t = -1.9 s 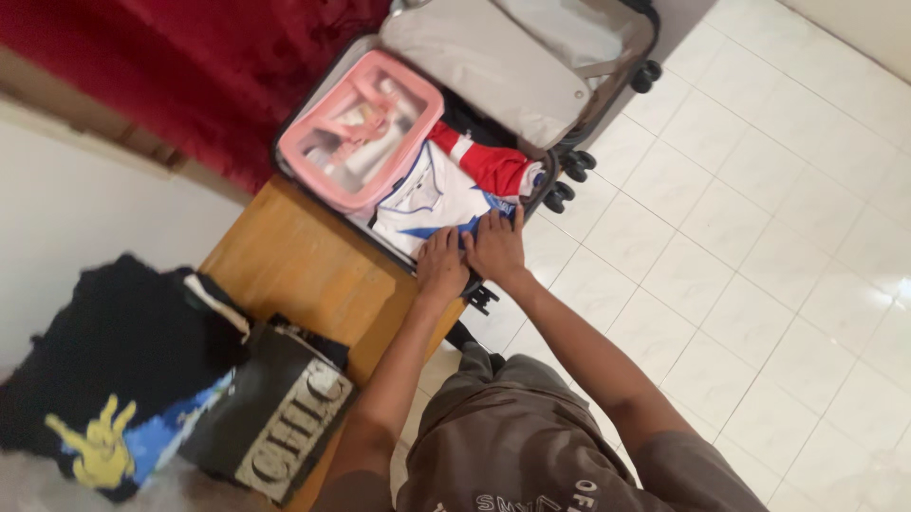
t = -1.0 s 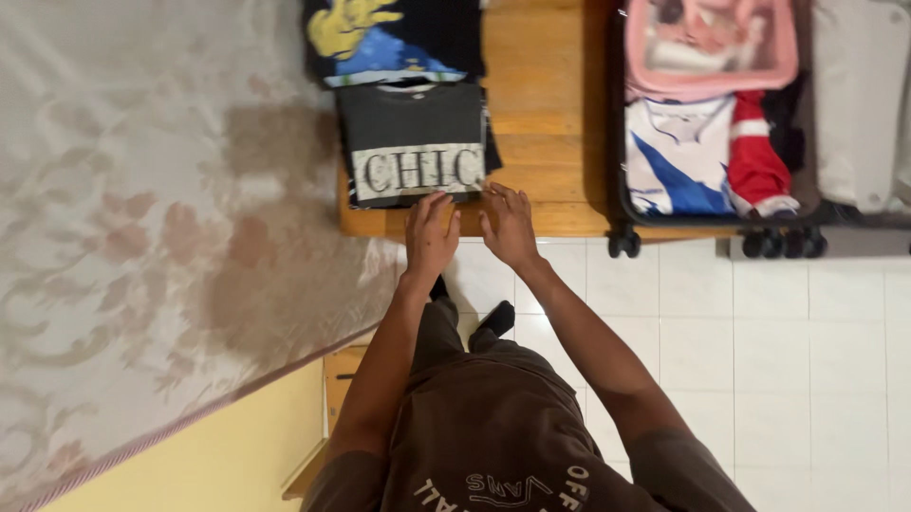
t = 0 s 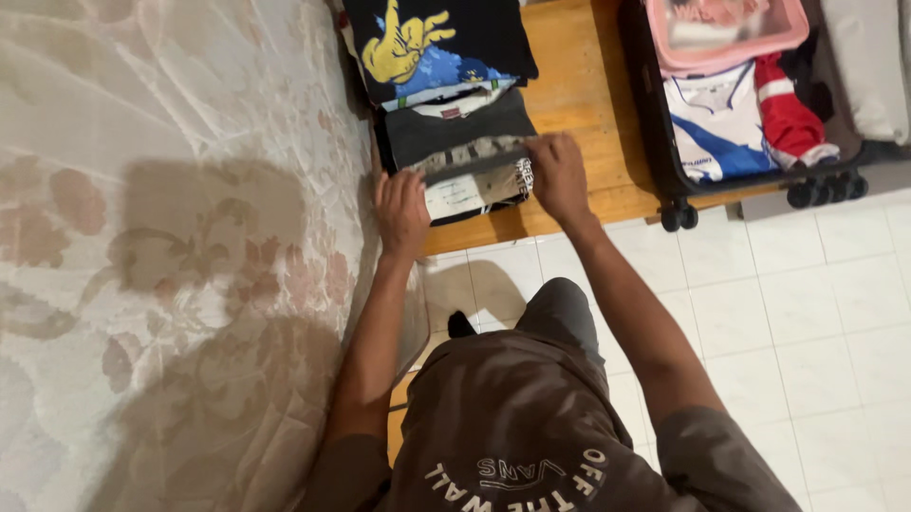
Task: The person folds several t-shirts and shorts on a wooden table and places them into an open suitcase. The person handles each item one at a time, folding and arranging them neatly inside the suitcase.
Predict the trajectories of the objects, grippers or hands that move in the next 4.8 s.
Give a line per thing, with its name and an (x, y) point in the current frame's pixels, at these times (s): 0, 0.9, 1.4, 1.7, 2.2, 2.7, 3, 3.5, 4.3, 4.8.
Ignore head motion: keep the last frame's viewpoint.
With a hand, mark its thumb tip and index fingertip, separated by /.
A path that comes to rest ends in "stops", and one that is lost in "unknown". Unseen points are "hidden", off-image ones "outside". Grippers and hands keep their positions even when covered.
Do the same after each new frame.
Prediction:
dark grey CHIC t-shirt: (463, 146) (531, 154) (530, 165) (542, 164) (612, 134) (733, 29) (741, 59) (705, 137) (688, 128) (735, 109)
left hand: (421, 186)/(420, 174) (496, 118)/(487, 108) (487, 136)/(489, 123) (510, 126)/(509, 108) (586, 66)/(582, 58) (687, 1)/outside (697, 91)/(704, 77) (648, 194)/(660, 181) (675, 92)/(654, 112) (733, 83)/(700, 65)
right hand: (539, 159)/(528, 146) (601, 107)/(604, 100) (605, 132)/(600, 107) (616, 142)/(613, 121) (711, 123)/(691, 116) (838, 22)/(841, 2) (834, 83)/(836, 63) (781, 191)/(774, 172) (763, 108)/(752, 125) (807, 99)/(805, 94)

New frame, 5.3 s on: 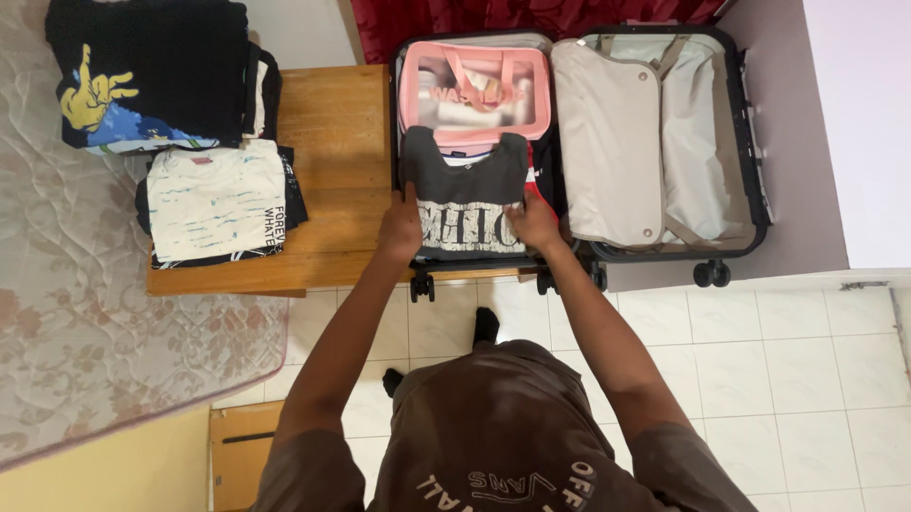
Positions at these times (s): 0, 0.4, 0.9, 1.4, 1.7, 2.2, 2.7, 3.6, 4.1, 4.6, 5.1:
dark grey CHIC t-shirt: (467, 202) (461, 200) (464, 202) (467, 200) (465, 199) (462, 207) (453, 200) (443, 212) stops
left hand: (411, 222)/(408, 183) (433, 224)/(425, 195) (457, 211)/(430, 188) (455, 178)/(427, 157) (458, 178)/(428, 155) (442, 220)/(423, 197) (416, 250)/(416, 248) (389, 243)/(391, 242) (387, 251)/(385, 244) (390, 244)/(389, 240) (412, 269)/(400, 268)
right hand: (506, 208)/(516, 196) (501, 199)/(527, 167) (471, 184)/(503, 153) (466, 179)/(500, 148) (468, 180)/(496, 148) (455, 184)/(490, 151) (467, 202)/(478, 185) (462, 248)/(463, 247) (408, 263)/(405, 247) (407, 254)/(409, 247) (414, 275)/(415, 269)

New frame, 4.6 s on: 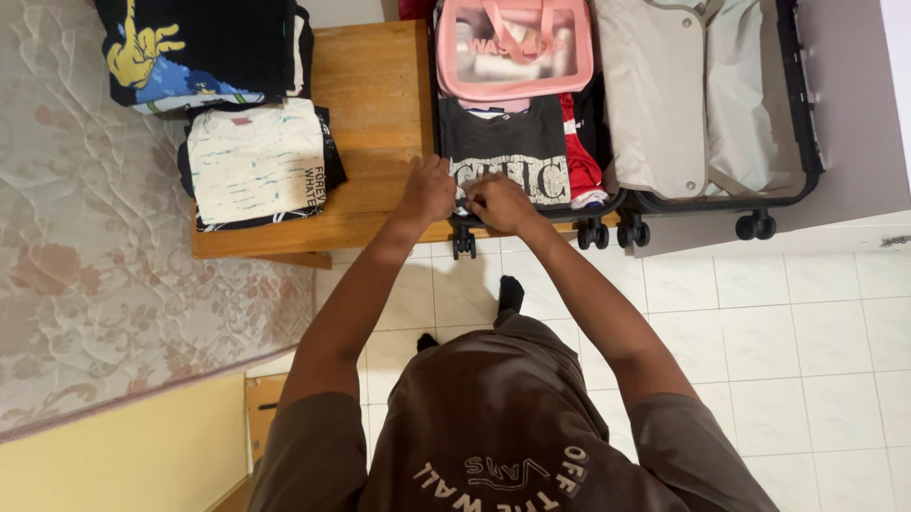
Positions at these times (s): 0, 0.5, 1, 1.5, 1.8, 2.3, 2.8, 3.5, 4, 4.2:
dark grey CHIC t-shirt: (505, 156) (507, 157) (509, 152) (505, 154) (509, 159) (510, 157) (512, 157) (474, 175) (482, 172) (487, 167)
left hand: (448, 197)/(447, 193) (472, 222)/(457, 222) (502, 184)/(489, 163) (500, 173)/(469, 147) (513, 138)/(486, 111) (510, 142)/(473, 120) (500, 212)/(490, 209) (474, 236)/(460, 232) (488, 239)/(465, 231) (499, 238)/(474, 228)
right hand: (470, 205)/(472, 198) (478, 226)/(476, 221) (527, 193)/(542, 172) (544, 157)/(561, 157) (522, 131)/(541, 104) (527, 141)/(550, 110) (529, 204)/(537, 200) (498, 225)/(503, 222) (504, 222)/(510, 226) (508, 219)/(515, 223)

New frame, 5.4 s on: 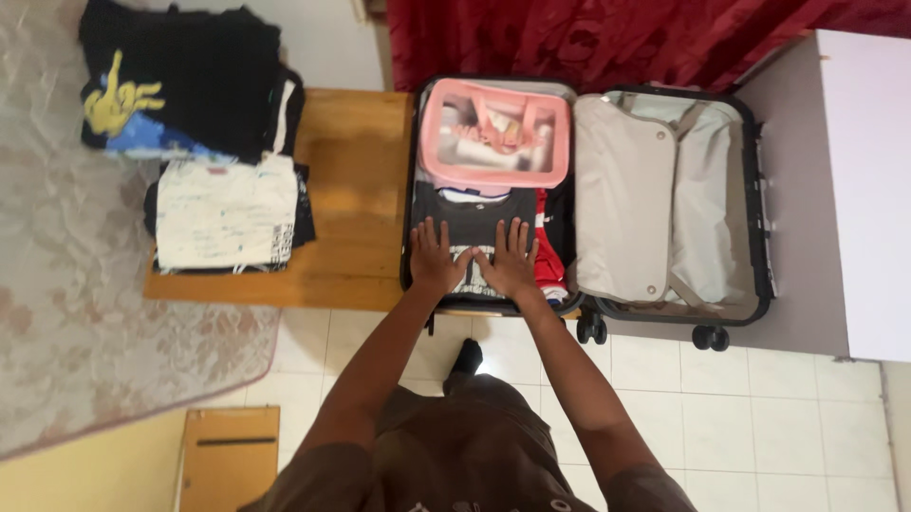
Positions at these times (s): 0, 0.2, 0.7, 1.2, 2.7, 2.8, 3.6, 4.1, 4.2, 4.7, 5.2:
white t-shirt with teal streaks: (226, 213) (226, 213) (226, 213) (226, 213) (205, 219) (209, 222) (257, 287) (340, 266) (370, 234) (462, 192) (464, 228)
left hand: (474, 248)/(440, 221) (467, 257)/(441, 230) (309, 318)/(303, 295) (183, 322)/(173, 306) (121, 255)/(118, 236) (122, 256)/(122, 241) (160, 276)/(170, 263) (251, 241)/(259, 235) (278, 212)/(285, 205) (393, 212)/(404, 201) (402, 278)/(414, 272)
right hand: (473, 250)/(504, 221) (469, 244)/(501, 221) (329, 267)/(339, 246) (249, 300)/(248, 280) (217, 214)/(213, 204) (223, 217)/(221, 208) (265, 317)/(286, 308) (376, 290)/(386, 277) (409, 259)/(418, 249) (514, 236)/(501, 217) (517, 282)/(502, 264)

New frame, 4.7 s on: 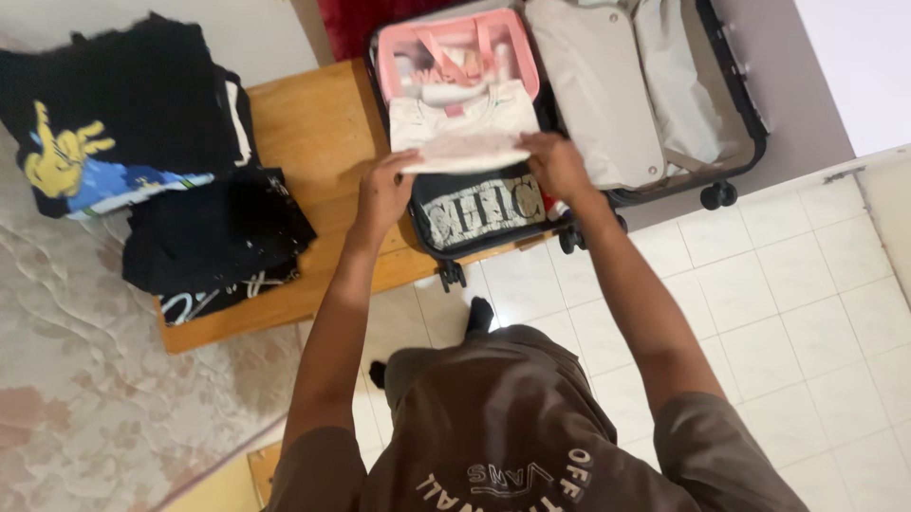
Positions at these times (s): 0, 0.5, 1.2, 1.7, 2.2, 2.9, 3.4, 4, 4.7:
white t-shirt with teal streaks: (464, 135) (479, 169) (488, 171) (489, 167) (491, 168) (484, 178) stops
left hand: (411, 172)/(418, 157) (438, 238)/(448, 228) (481, 182)/(453, 163) (483, 174)/(451, 156) (463, 232)/(458, 229) (465, 244)/(454, 235) (490, 261)/(450, 236) (495, 251)/(457, 234) (479, 210)/(458, 199)
right hand: (535, 160)/(516, 145) (549, 206)/(529, 193) (479, 175)/(499, 135) (484, 168)/(504, 133) (495, 218)/(508, 225) (487, 230)/(502, 230) (500, 217)/(519, 188) (503, 215)/(522, 185) (511, 199)/(521, 173)

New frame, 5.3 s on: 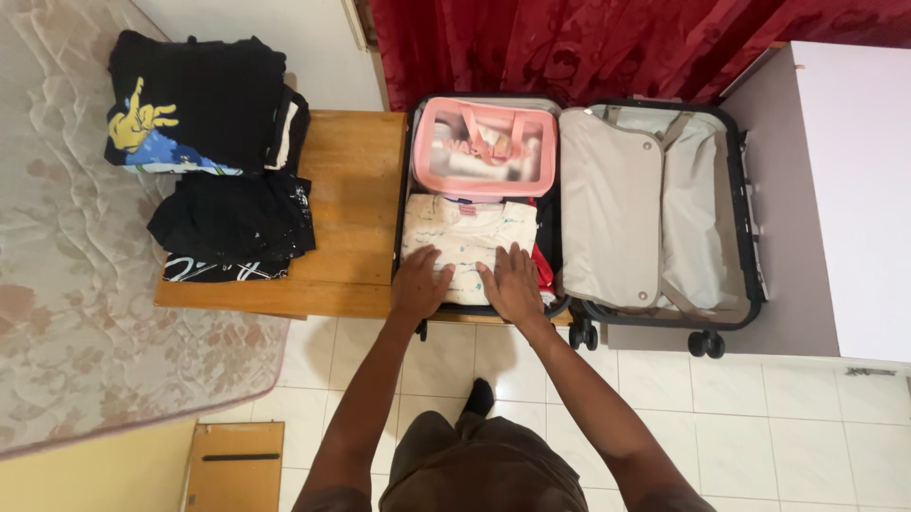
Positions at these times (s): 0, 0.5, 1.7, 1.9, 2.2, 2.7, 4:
white t-shirt with teal streaks: (468, 247) (467, 243) (461, 252) (461, 249) (462, 252) (424, 256) (424, 256)
left hand: (450, 269)/(437, 254) (456, 272)/(436, 241) (455, 271)/(438, 266) (458, 296)/(439, 296) (452, 297)/(433, 303) (306, 283)/(309, 278) (224, 294)/(209, 263)
right hand: (480, 270)/(502, 248) (478, 256)/(506, 230) (472, 284)/(488, 275) (491, 301)/(494, 290) (492, 303)/(490, 302) (331, 279)/(339, 277) (252, 300)/(235, 270)

